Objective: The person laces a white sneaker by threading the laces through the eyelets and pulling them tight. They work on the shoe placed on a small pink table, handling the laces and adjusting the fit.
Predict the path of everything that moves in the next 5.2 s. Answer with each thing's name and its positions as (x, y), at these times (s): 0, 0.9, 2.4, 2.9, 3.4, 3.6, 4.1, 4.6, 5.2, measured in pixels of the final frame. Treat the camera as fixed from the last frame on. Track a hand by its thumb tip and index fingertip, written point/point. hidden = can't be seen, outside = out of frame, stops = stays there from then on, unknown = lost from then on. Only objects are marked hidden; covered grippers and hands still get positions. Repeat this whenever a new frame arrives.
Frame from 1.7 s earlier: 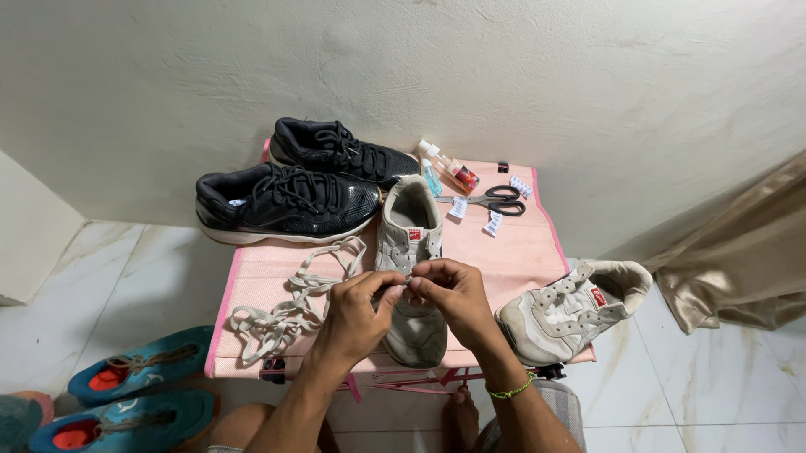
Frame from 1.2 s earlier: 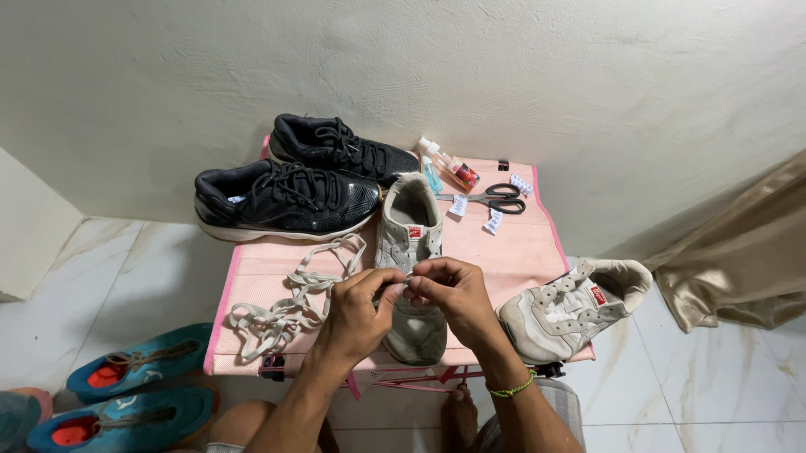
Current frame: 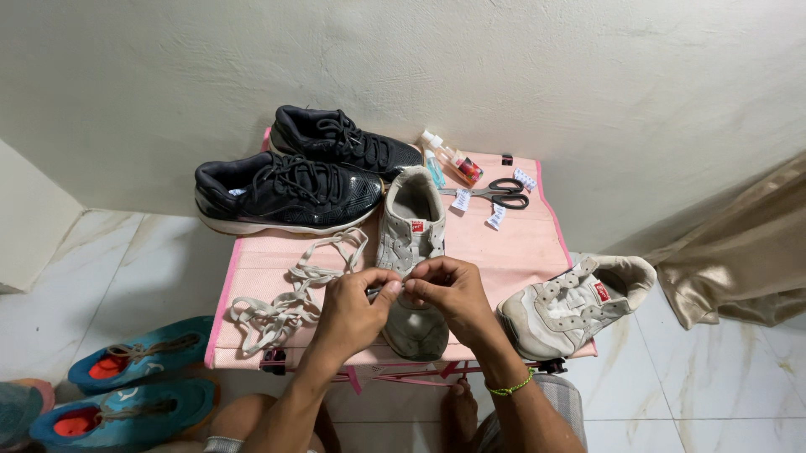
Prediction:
left hand: (395, 283)/(401, 280) (387, 300)/(393, 306) (395, 305)/(395, 294) (391, 314)/(396, 301) (385, 308)/(390, 299) (386, 315)/(392, 295) (382, 312)/(393, 299) (378, 315)/(390, 299) (392, 296)/(390, 292)
right hand: (403, 285)/(411, 273) (405, 293)/(405, 298) (407, 299)/(402, 315) (406, 304)/(410, 308) (407, 303)/(409, 311) (408, 302)/(409, 312) (407, 299)/(423, 315) (408, 299)/(427, 311) (411, 310)/(406, 289)

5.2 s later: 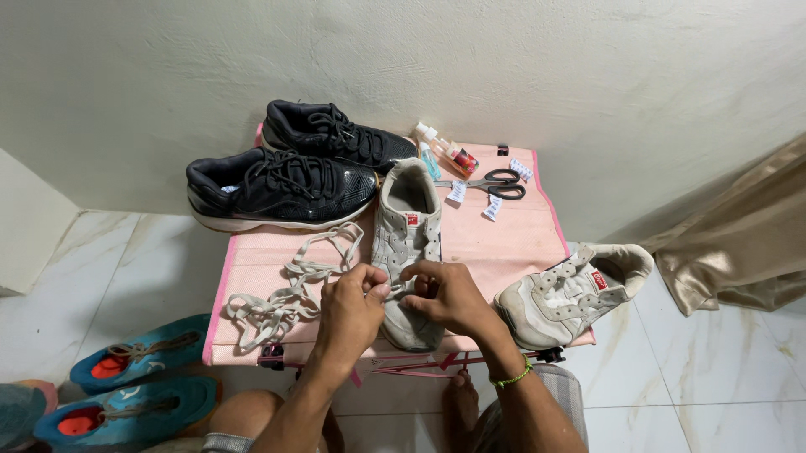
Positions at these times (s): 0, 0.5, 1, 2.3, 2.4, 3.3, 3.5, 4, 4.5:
left hand: (387, 289)/(386, 285) (393, 283)/(400, 281) (394, 286)/(404, 283) (384, 313)/(393, 298) (385, 316)/(393, 299) (388, 301)/(389, 297) (387, 302)/(386, 299) (388, 302)/(390, 295) (376, 298)/(380, 297)
right hand: (407, 303)/(402, 282) (411, 287)/(410, 284) (410, 283)/(409, 281) (410, 297)/(407, 289) (410, 298)/(407, 290) (400, 292)/(405, 292) stops

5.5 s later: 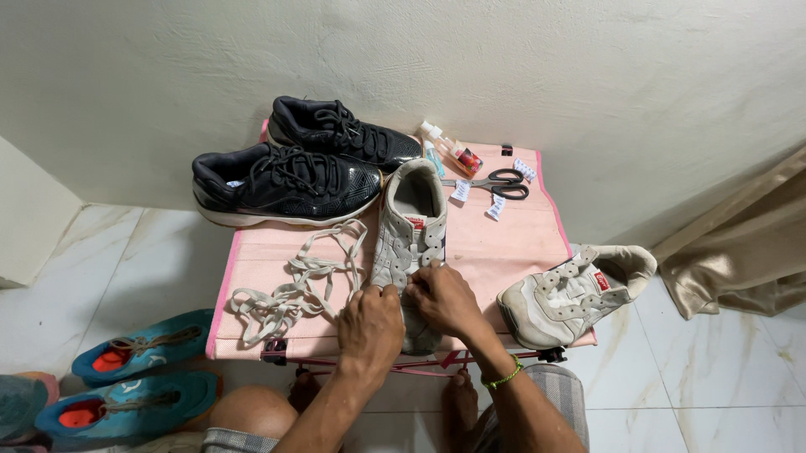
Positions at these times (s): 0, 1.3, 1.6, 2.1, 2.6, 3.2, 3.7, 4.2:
right hand: (409, 287)/(413, 296) (401, 301)/(397, 299) (405, 296)/(411, 305) (403, 298)/(410, 303) (406, 296)/(411, 303) (406, 295)/(409, 302) (407, 292)/(411, 304) (419, 275)/(417, 277)

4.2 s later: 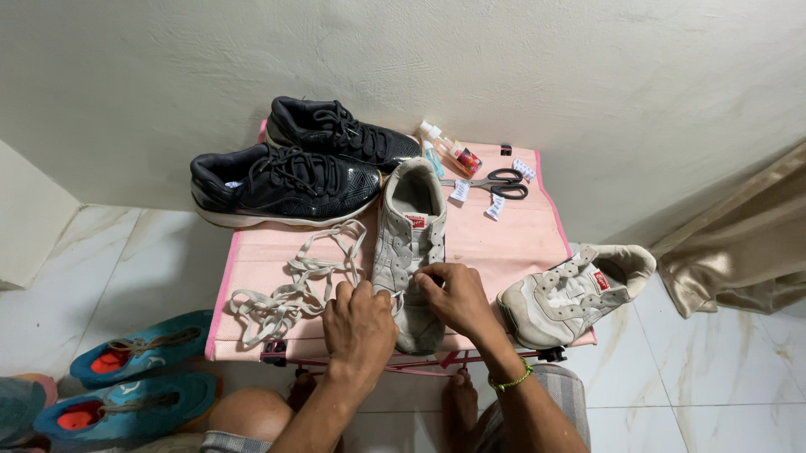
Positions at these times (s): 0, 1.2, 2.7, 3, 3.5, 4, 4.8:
left hand: (384, 303)/(381, 310) (395, 304)/(389, 313) (405, 308)/(396, 297) (401, 304)/(396, 301) (406, 297)/(403, 298) (403, 299)/(403, 299) (398, 310)/(395, 310)
right hand: (420, 276)/(417, 278) (409, 290)/(406, 303) (419, 296)/(424, 304) (422, 290)/(427, 305) (416, 279)/(415, 285) (426, 284)/(424, 293) (421, 299)/(416, 302)

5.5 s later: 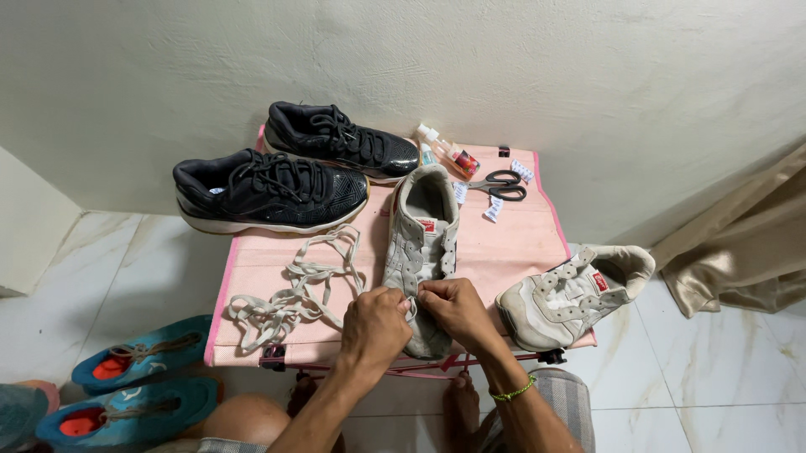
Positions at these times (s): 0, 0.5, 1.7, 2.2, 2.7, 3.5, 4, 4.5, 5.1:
left hand: (405, 305)/(403, 316) (399, 306)/(397, 310) (411, 306)/(399, 303) (412, 309)/(402, 306) (415, 312)/(404, 306) (413, 311)/(402, 302) (417, 314)/(414, 301) (407, 314)/(413, 309) (398, 297)/(407, 305)
right hand: (421, 297)/(410, 296) (424, 299)/(410, 291) (417, 296)/(408, 300) (419, 297)/(414, 303) (426, 300)/(419, 303) (420, 296)/(421, 304) (417, 304)/(425, 305) (420, 294)/(419, 301) (419, 303)/(424, 309)

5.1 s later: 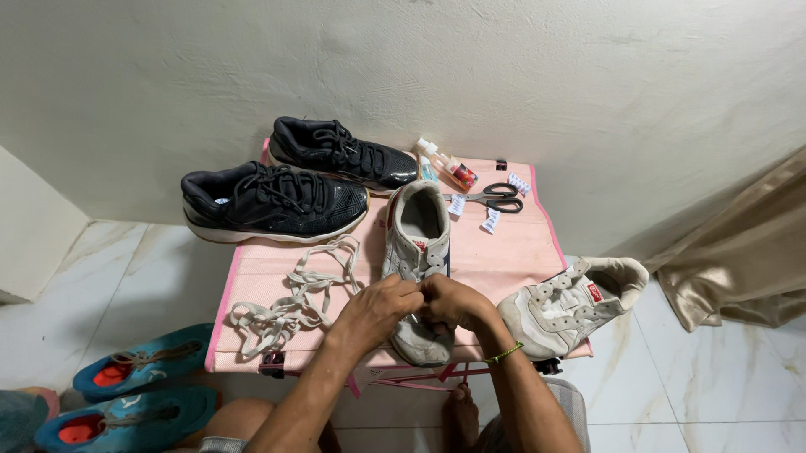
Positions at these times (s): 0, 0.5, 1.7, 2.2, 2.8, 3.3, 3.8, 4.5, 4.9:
left hand: (396, 304)/(404, 313) (402, 308)/(411, 315) (408, 316)/(402, 314) (407, 315)/(400, 311) (411, 296)/(399, 299) (405, 299)/(396, 300) (405, 293)/(394, 293) stops
right hand: (417, 311)/(422, 318) (423, 307)/(418, 308) (420, 307)/(416, 315) (420, 309)/(417, 318) (419, 308)/(418, 312) (419, 319)/(419, 307) (419, 299)/(414, 303) (418, 307)/(421, 312) (420, 302)/(414, 299)

